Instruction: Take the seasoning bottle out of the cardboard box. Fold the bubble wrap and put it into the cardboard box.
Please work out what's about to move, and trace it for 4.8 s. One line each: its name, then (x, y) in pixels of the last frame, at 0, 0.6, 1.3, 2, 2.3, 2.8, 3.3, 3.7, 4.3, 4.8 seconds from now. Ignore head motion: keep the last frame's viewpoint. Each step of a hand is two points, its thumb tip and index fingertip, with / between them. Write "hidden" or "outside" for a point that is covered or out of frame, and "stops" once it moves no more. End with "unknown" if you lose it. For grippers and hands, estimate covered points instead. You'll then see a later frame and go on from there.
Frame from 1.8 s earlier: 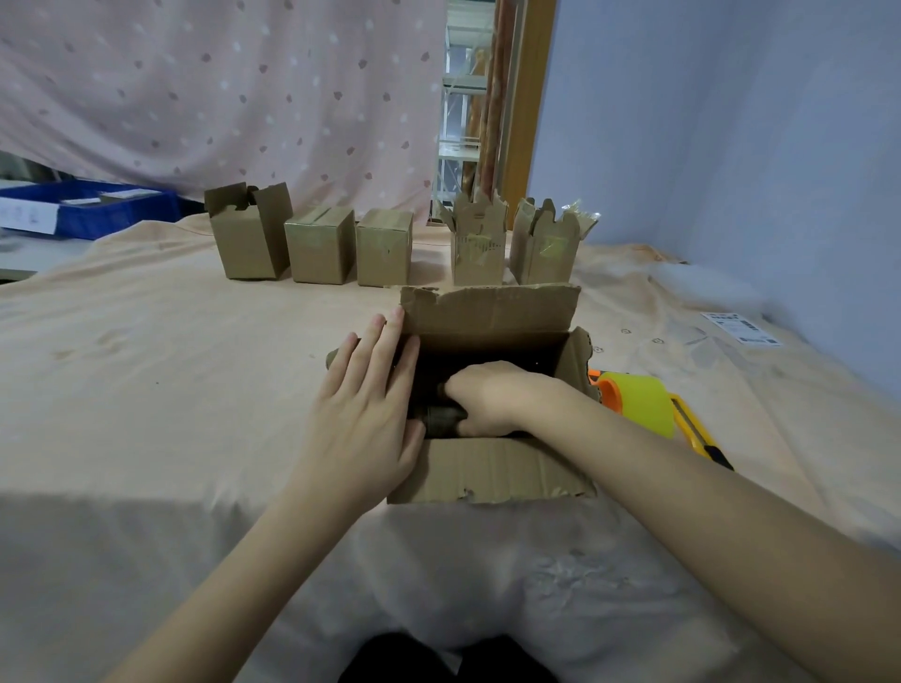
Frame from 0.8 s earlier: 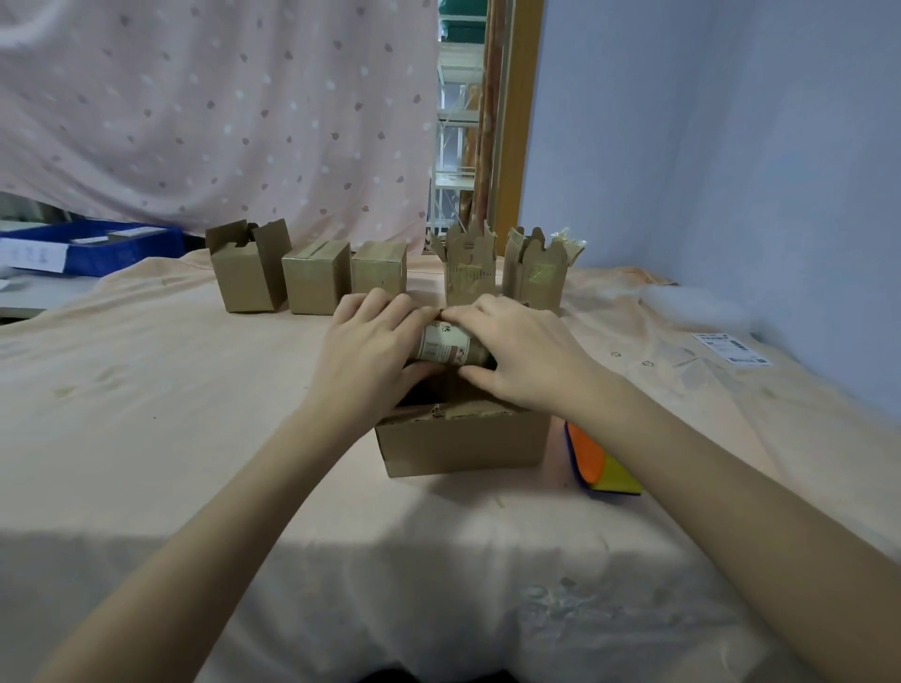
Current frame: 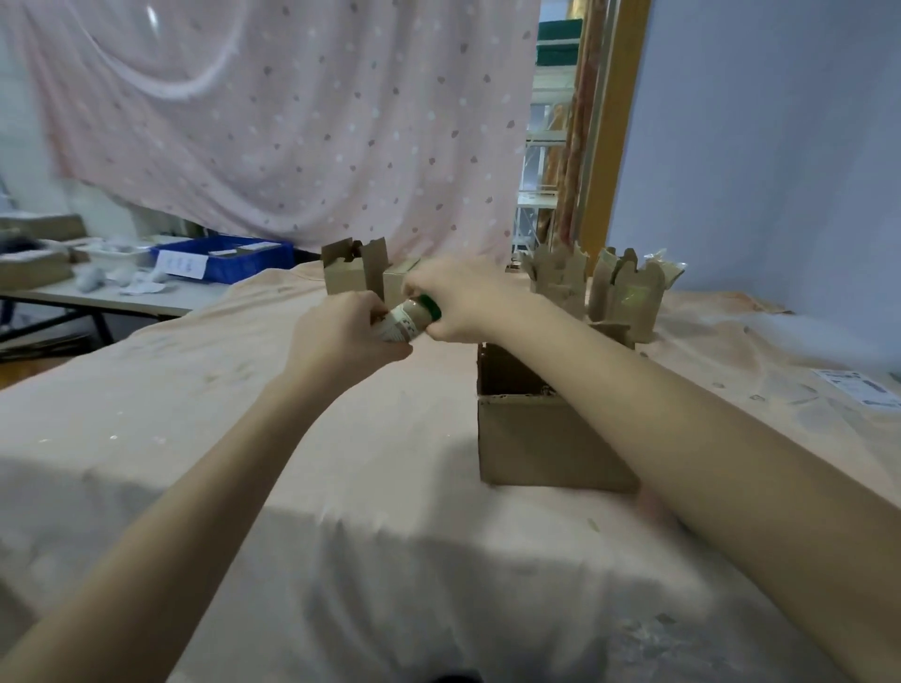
seasoning bottle with green cap: (403, 323) (404, 431) stops
open cardboard box with torn flaps: (555, 415) (555, 415) (555, 415) (563, 365) (622, 333) (750, 334) (767, 312) (727, 308) (711, 305) (705, 309)
left hand: (403, 341)/(382, 328) (424, 434)/(390, 437) (485, 444)/(464, 383) (516, 381)/(510, 356) (582, 330)/(569, 312) (685, 345)/(664, 326) (716, 337)/(703, 319) (701, 336)/(693, 332) (694, 335)/(687, 334) (687, 336)/(676, 337)
right hand: (426, 315)/(408, 290) (425, 336)/(422, 331) (663, 324)/(639, 314) (623, 394)/(643, 341) (671, 364)/(718, 318) (757, 342)/(834, 333) (748, 314)/(838, 317) (707, 308)/(784, 310) (699, 316)/(763, 309) (726, 328)/(759, 324)

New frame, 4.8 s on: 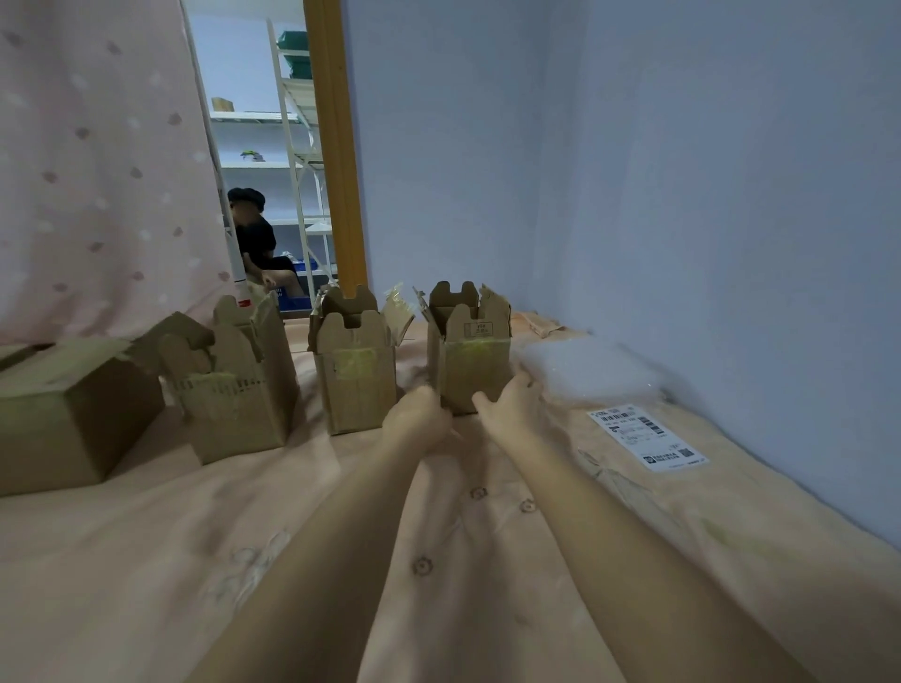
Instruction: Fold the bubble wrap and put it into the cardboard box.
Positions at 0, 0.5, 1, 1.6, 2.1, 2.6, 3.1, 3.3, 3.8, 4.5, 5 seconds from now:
left hand: (441, 406)/(431, 408) (332, 474)/(321, 451) outside outside outside outside outside outside outside unknown
right hand: (481, 389)/(521, 373) (421, 439)/(463, 443) outside/(76, 571) outside outside outside outside outside outside outside unknown

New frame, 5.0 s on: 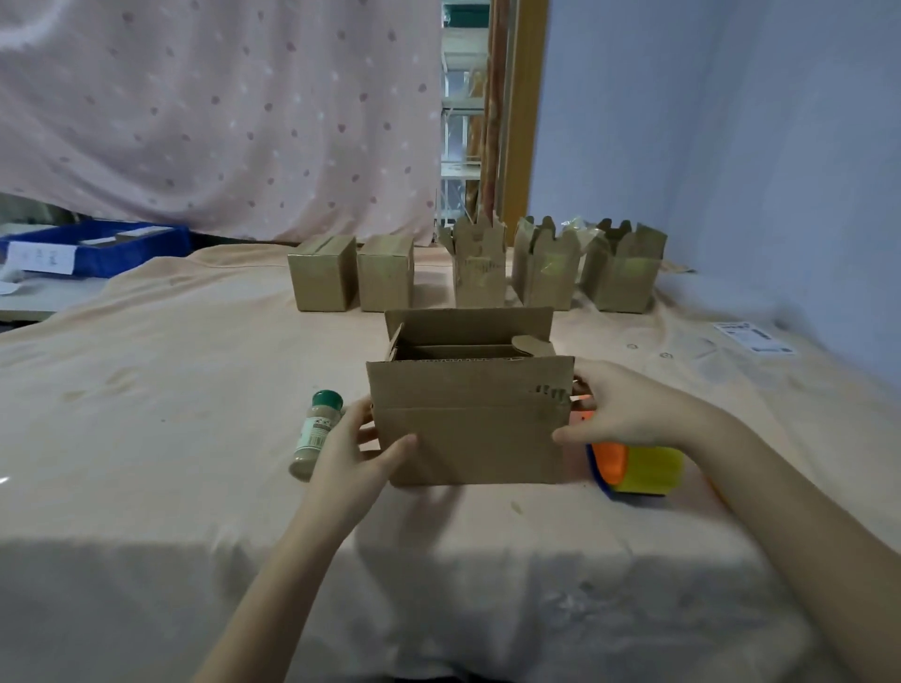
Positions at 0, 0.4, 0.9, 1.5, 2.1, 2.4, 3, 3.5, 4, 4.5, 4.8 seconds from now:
open cardboard box with black marking: (472, 403) (474, 409) (480, 399) (483, 366) (484, 339) (482, 336) (474, 327) stops
left hand: (408, 435)/(400, 397) (349, 373)/(382, 397) (434, 412)/(392, 375) (389, 380)/(412, 353) (424, 293)/(428, 312) (430, 268)/(429, 313) (555, 201)/(549, 230) (697, 309)/(675, 320) (698, 312)/(685, 301) (693, 304)/(686, 286) (689, 288)/(686, 295)
right hand: (550, 434)/(525, 388) (540, 335)/(541, 364) (511, 398)/(559, 351) (580, 362)/(550, 346) (551, 293)/(544, 309) (553, 281)/(542, 305) (678, 298)/(673, 312) (794, 344)/(782, 354) (752, 321)/(767, 309) (719, 306)/(721, 303) (742, 309)/(731, 313)

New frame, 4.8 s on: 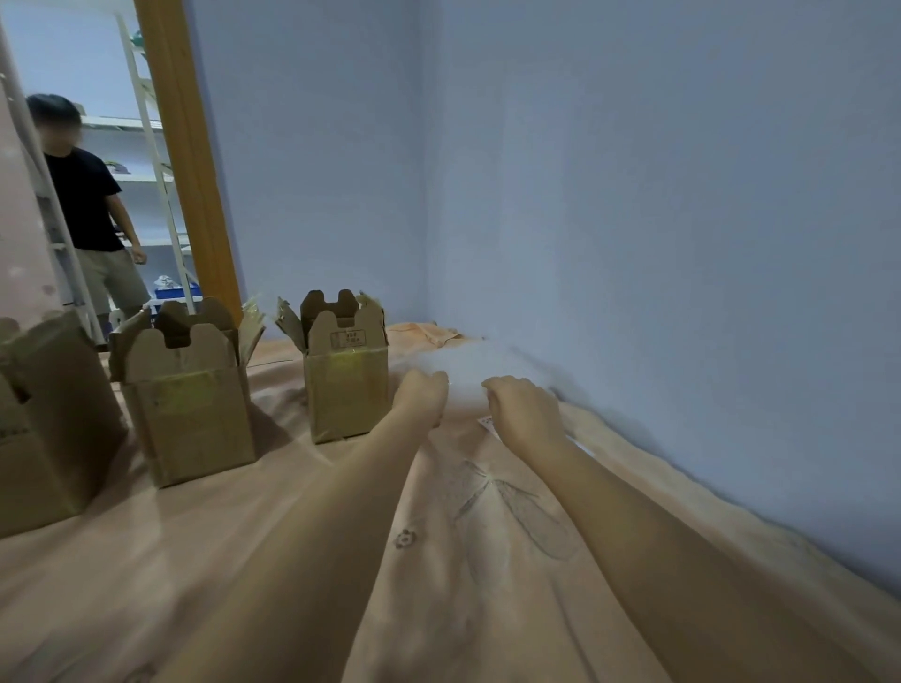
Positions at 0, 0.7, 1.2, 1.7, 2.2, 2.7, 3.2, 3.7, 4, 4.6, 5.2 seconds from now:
clear bubble wrap sheet: (472, 375) (528, 358) (569, 346) (580, 337) (612, 323) (665, 296) (701, 492) hidden hidden hidden hidden
clear bubble wrap sheet: hidden hidden hidden (500, 371) (495, 355) (497, 271) (385, 586) hidden hidden hidden hidden
left hand: (436, 379)/(437, 387) (478, 394)/(472, 386) (477, 389)/(475, 377) (454, 366)/(464, 349) (459, 326)/(452, 331) (451, 258)/(450, 266) (147, 682)/(201, 549) unknown
right hand: (507, 396)/(496, 404) (585, 371)/(576, 363) (620, 363)/(605, 358) (641, 353)/(625, 347) (666, 344)/(650, 340) (742, 321)/(704, 317) outside/(797, 517) unknown

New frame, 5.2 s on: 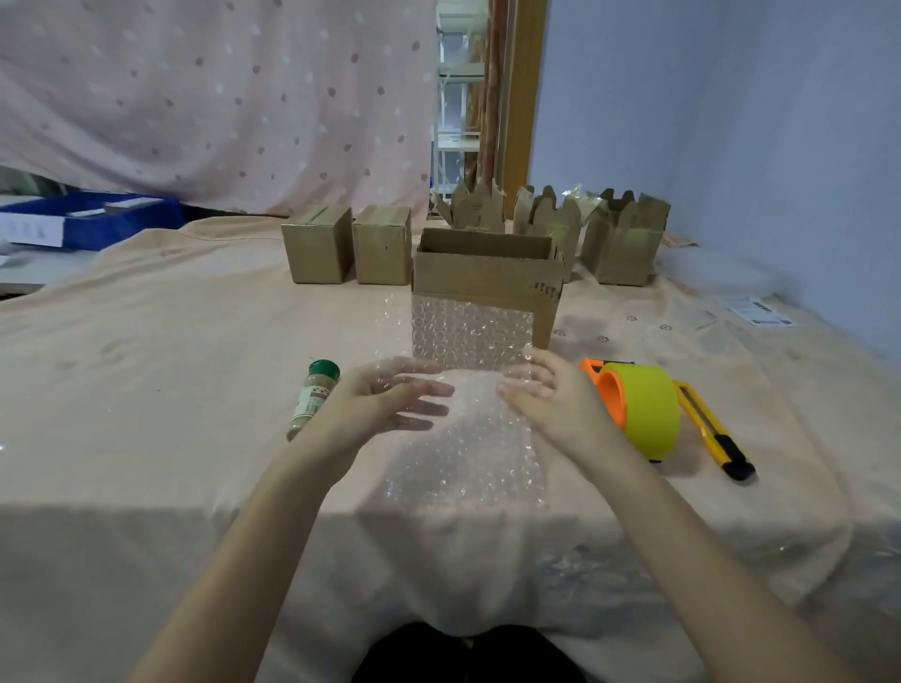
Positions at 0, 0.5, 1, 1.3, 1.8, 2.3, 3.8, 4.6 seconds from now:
open cardboard box with black marking: (486, 294) (486, 294) (486, 294) (486, 294) (486, 294) (486, 294) (486, 294) (495, 330)
clear bubble wrap sheet: (462, 394) (458, 439) (457, 431) (455, 430) (451, 436) (449, 426) (489, 233) (477, 323)
left hand: (422, 385)/(439, 374) (410, 453)/(422, 444) (414, 428)/(408, 439) (415, 430)/(389, 409) (435, 453)/(446, 414) (429, 436)/(451, 409) (450, 208)/(439, 206) (429, 281)/(428, 273)
right hand: (496, 389)/(519, 350) (504, 447)/(494, 444) (498, 425)/(512, 454) (500, 431)/(522, 452) (464, 456)/(450, 407) (469, 452)/(451, 413) (525, 214)/(525, 206) (508, 334)/(523, 333)

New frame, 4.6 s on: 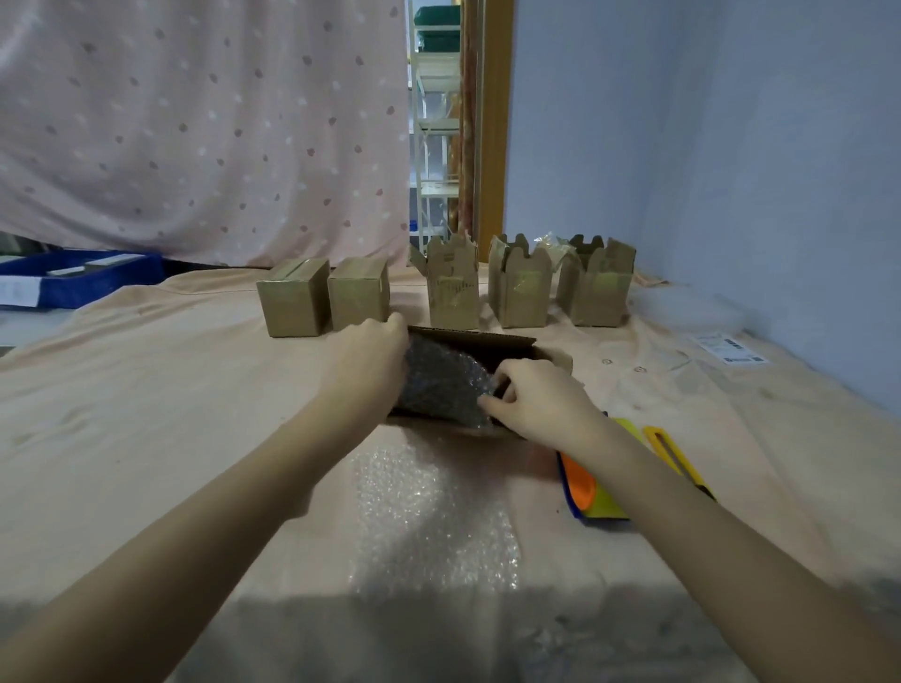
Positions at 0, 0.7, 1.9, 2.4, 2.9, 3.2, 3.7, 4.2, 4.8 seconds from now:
open cardboard box with black marking: (469, 383) (476, 376) (468, 367) (465, 368) (462, 361) (457, 348) (449, 364) (448, 313) (449, 343)
clear bubble wrap sheet: (445, 382) (479, 384) (478, 377) (479, 383) (478, 377) (480, 358) (462, 369) (451, 325) hidden
left hand: (394, 342)/(392, 336) (432, 366)/(430, 361) (418, 363)/(418, 353) (477, 393)/(475, 381) (481, 391)/(478, 381) (471, 340)/(461, 362) (435, 418)/(456, 405) (365, 326)/(387, 333) (372, 305)/(410, 278)
right hand: (476, 392)/(492, 389) (526, 363)/(524, 358) (515, 325)/(506, 321) (511, 318)/(508, 318) (506, 316)/(506, 312) (499, 306)/(499, 298) (496, 312)/(499, 315) (504, 306)/(519, 328) (483, 299)/(493, 343)

